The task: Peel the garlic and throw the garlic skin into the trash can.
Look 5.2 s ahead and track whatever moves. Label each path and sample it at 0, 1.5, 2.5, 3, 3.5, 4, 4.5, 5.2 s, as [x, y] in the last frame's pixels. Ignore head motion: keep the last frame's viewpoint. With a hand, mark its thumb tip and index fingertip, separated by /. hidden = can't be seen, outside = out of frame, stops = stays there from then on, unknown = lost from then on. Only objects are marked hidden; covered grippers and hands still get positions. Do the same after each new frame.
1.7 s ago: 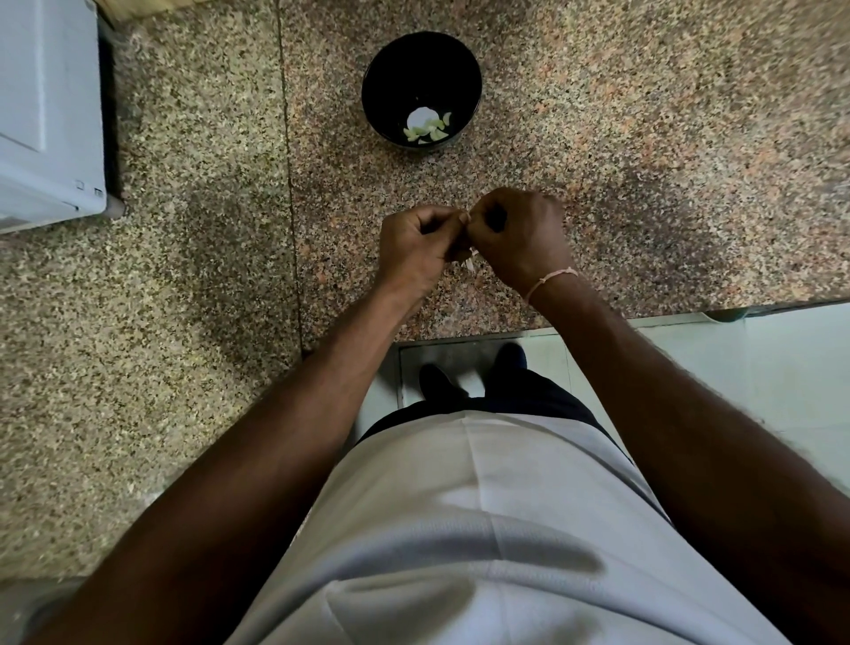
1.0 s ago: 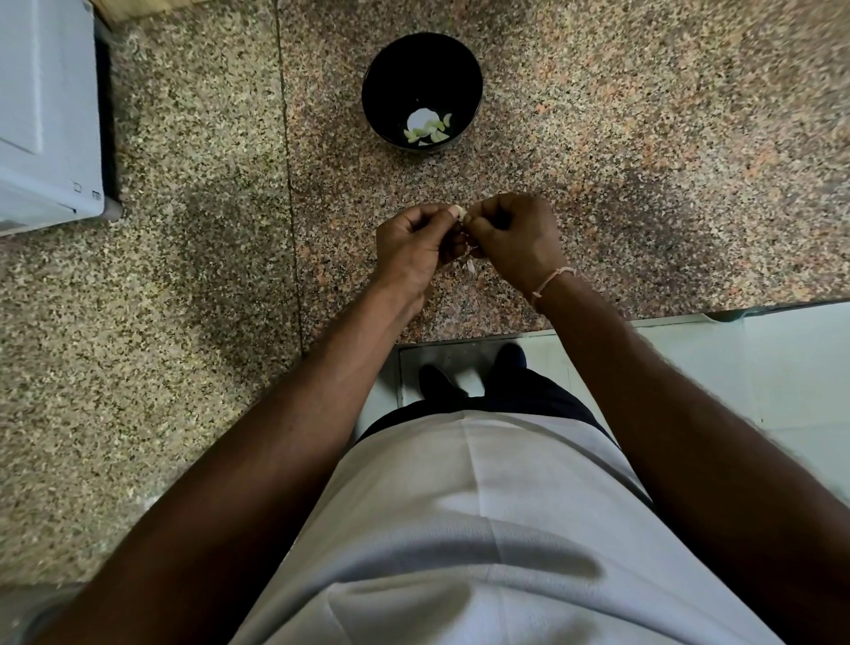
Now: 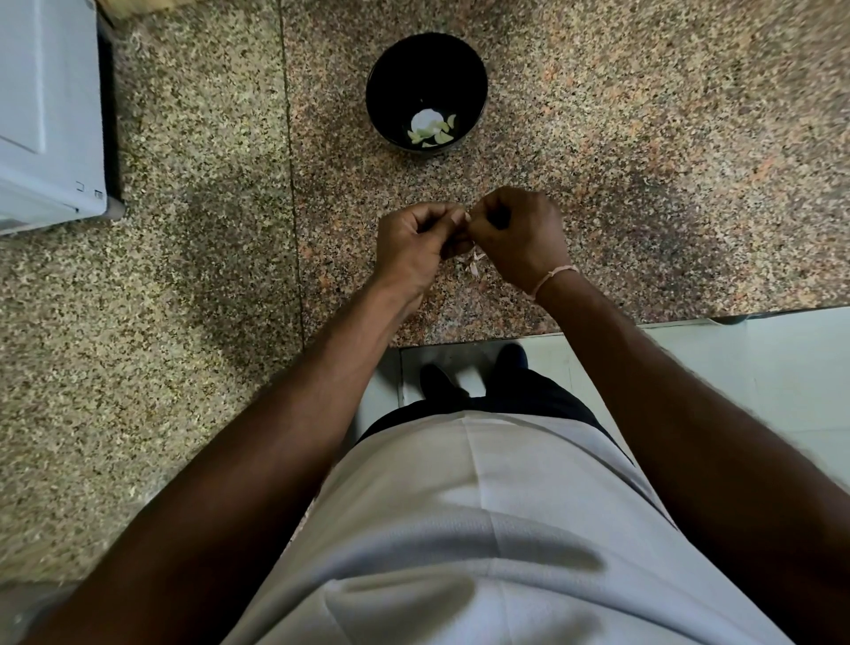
pale garlic clove: [465, 217] [456, 215] [446, 215] [415, 216] stops
bunch of papery garlic skins: [474, 263] [474, 263] [474, 263] [474, 263] [474, 263] [446, 261] [434, 269] [467, 269]
left hand: [457, 222]/[460, 219] [449, 224]/[449, 217] [430, 254]/[435, 247] [411, 270]/[417, 261] [438, 251]/[442, 245] [406, 275]/[418, 255] [412, 279]/[420, 263] [440, 279]/[450, 259]
right hand: [476, 217]/[480, 228] [480, 208]/[473, 210] [455, 220]/[471, 199] [443, 208]/[434, 202] [502, 223]/[479, 216] [449, 257]/[435, 254] [459, 269]/[434, 262] [500, 262]/[490, 259]

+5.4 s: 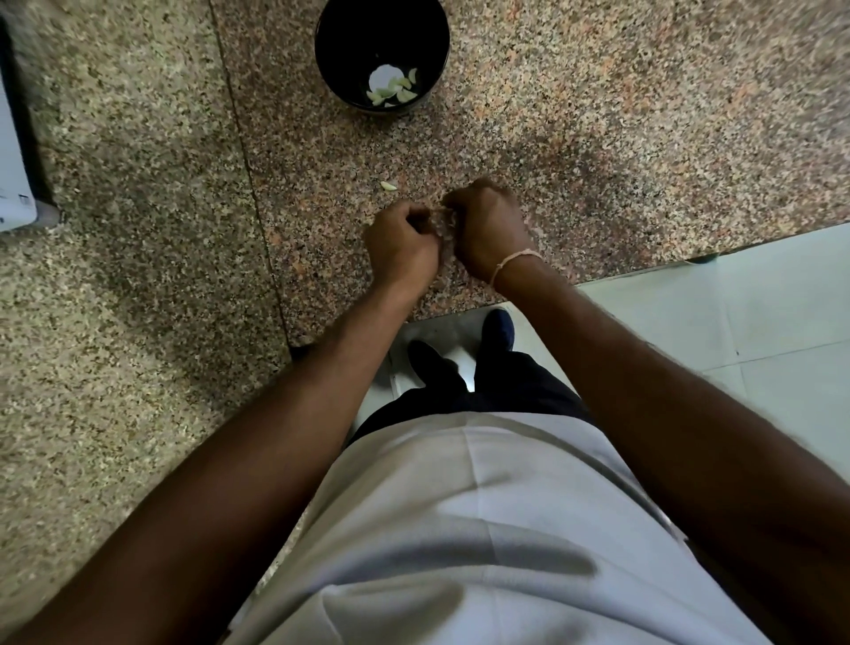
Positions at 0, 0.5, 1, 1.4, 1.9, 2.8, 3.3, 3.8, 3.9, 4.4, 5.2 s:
bunch of papery garlic skins: [448, 222] [444, 230] [445, 233] [423, 234] [437, 236] [427, 239] [475, 219] [484, 217] [486, 217] [488, 219] [497, 209]
left hand: [422, 235]/[427, 213] [407, 251]/[409, 217] [415, 254]/[415, 223] [407, 250]/[396, 226] [422, 255]/[428, 230] [415, 254]/[413, 234] [432, 240]/[436, 236] [451, 225]/[453, 214] [453, 224]/[456, 216] [439, 215]/[439, 218] [456, 207]/[468, 194]
right hand: [472, 211]/[457, 205] [497, 223]/[477, 207] [455, 223]/[450, 227] [425, 219]/[413, 210] [451, 233]/[446, 232] [445, 236]/[445, 238] [480, 223]/[477, 217] [488, 221]/[487, 213] [490, 222]/[488, 213] [492, 224]/[488, 217] [501, 212]/[500, 205]

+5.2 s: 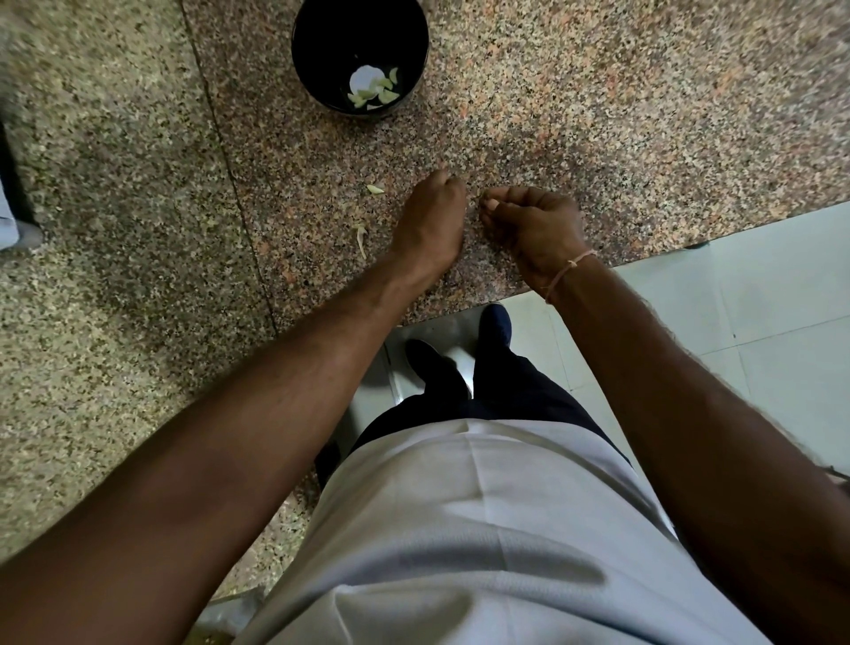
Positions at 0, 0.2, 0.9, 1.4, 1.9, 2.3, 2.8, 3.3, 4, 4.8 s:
bunch of papery garlic skins: [486, 209] [483, 210] [432, 250] [428, 565] [496, 631] [483, 590] [485, 598] hidden hidden hidden
left hand: [444, 208]/[456, 194] [427, 216]/[430, 215] [399, 275]/[411, 286] [438, 595]/[441, 600] [508, 633]/[509, 635] [493, 598]/[490, 603] [489, 602]/[485, 605] [488, 602]/[483, 607] outside [459, 550]/[411, 554]
right hand: [490, 212]/[488, 205] [486, 218]/[484, 209] [437, 256]/[431, 252] [441, 566]/[429, 572] [500, 622]/[495, 635] [474, 584]/[476, 590] [479, 601]/[482, 611] [480, 613]/[482, 618] outside [473, 515]/[441, 513]

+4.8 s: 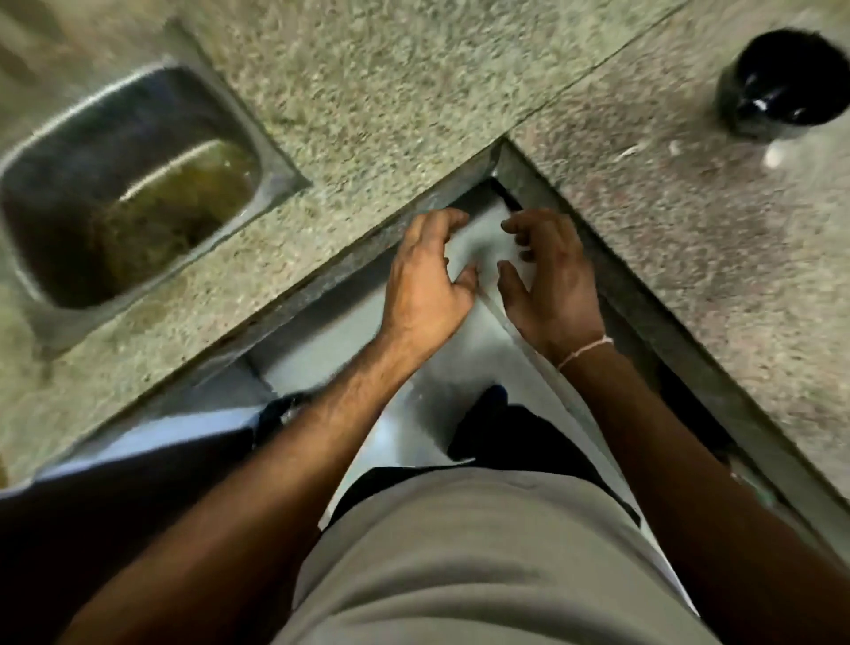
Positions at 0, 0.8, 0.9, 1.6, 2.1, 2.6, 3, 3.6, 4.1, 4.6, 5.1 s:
pale garlic clove: [675, 148] [675, 148] [675, 148] [688, 138] [713, 134] [781, 97] hidden hidden hidden hidden hidden
thin garlic clove with long skin: [628, 152] [628, 152] [628, 152] [628, 152] [628, 152] [628, 152] [628, 152] [651, 152] [656, 147] [655, 141] [659, 139]
left hand: [483, 266]/[475, 220] [689, 121]/[706, 108] [696, 123]/[716, 117] [715, 110]/[718, 113] [736, 101]/[737, 107] [814, 62]/[807, 59] [693, 111]/[699, 104] [646, 146]/[649, 144] [646, 136]/[662, 133] [661, 118]/[663, 121] [666, 113]/[670, 114]
right hand: [523, 264]/[525, 227] [733, 139]/[758, 118] [743, 134]/[766, 118] [742, 119]/[755, 104] [750, 124]/[744, 129] [780, 133]/[777, 118] [730, 141]/[731, 134] [673, 144]/[673, 133] [674, 139]/[677, 131] [674, 126]/[682, 124] [686, 136]/[688, 132]

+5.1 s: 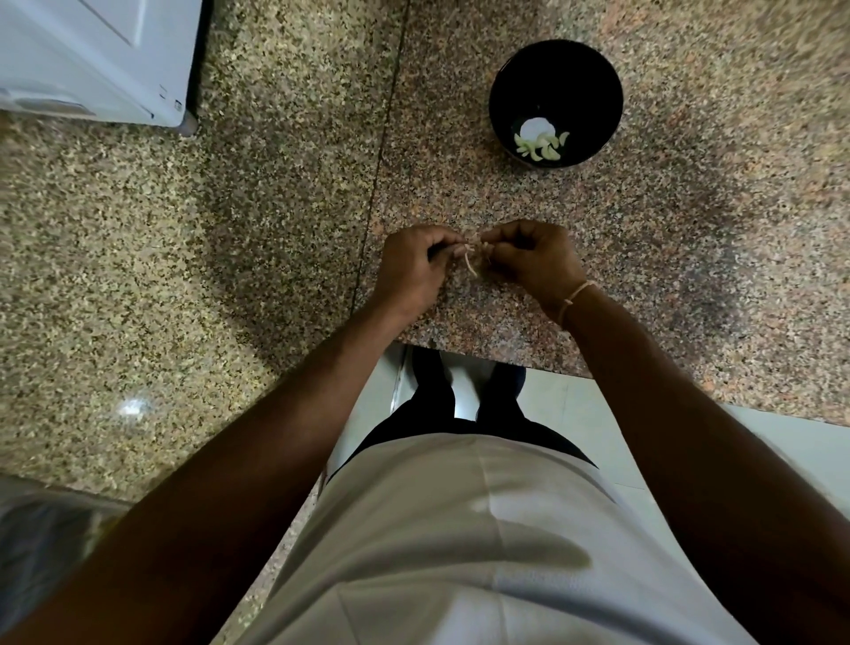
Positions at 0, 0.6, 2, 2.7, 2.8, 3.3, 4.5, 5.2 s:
thin garlic clove with long skin: [469, 258] hidden hidden hidden hidden [535, 279] [548, 270] [549, 264]
left hand: [457, 250]/[460, 243] [470, 247]/[470, 238] [507, 264]/[502, 270] [505, 271]/[504, 271] [504, 276]/[508, 273] [515, 262]/[519, 269] [529, 265]/[532, 268] [530, 263]/[530, 264]
right hand: [490, 253]/[488, 247] [520, 254]/[517, 256] [514, 265]/[519, 261] [523, 267]/[526, 261] [532, 263]/[531, 265] [538, 263]/[529, 260] [550, 265]/[546, 254] [547, 262]/[548, 247]

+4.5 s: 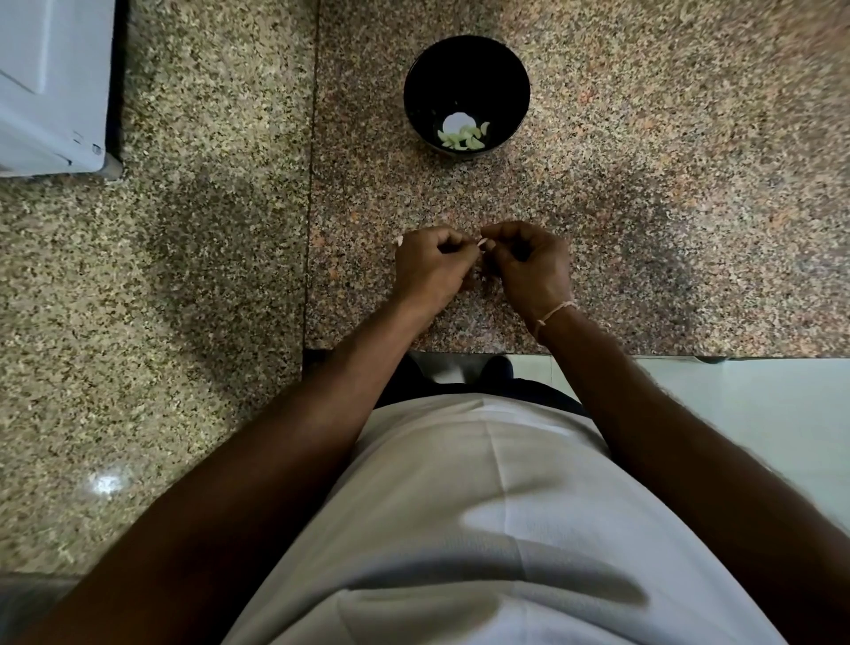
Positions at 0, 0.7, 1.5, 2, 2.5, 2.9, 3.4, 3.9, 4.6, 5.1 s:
left hand: [472, 250]/[475, 252] [472, 248]/[472, 248] [474, 240]/[476, 251] [470, 242]/[471, 251] [471, 240]/[472, 247] [471, 244]/[470, 246] [469, 245]/[473, 243] [460, 247]/[460, 249] [468, 238]/[470, 238] [471, 228]/[475, 240]
right hand: [492, 247]/[486, 237] [488, 244]/[487, 229] [493, 240]/[492, 226] [482, 231]/[482, 226] [488, 236]/[479, 235] [484, 236]/[474, 232] [491, 241]/[479, 232] [499, 236]/[488, 229] [492, 239]/[481, 225] [485, 237]/[484, 232]

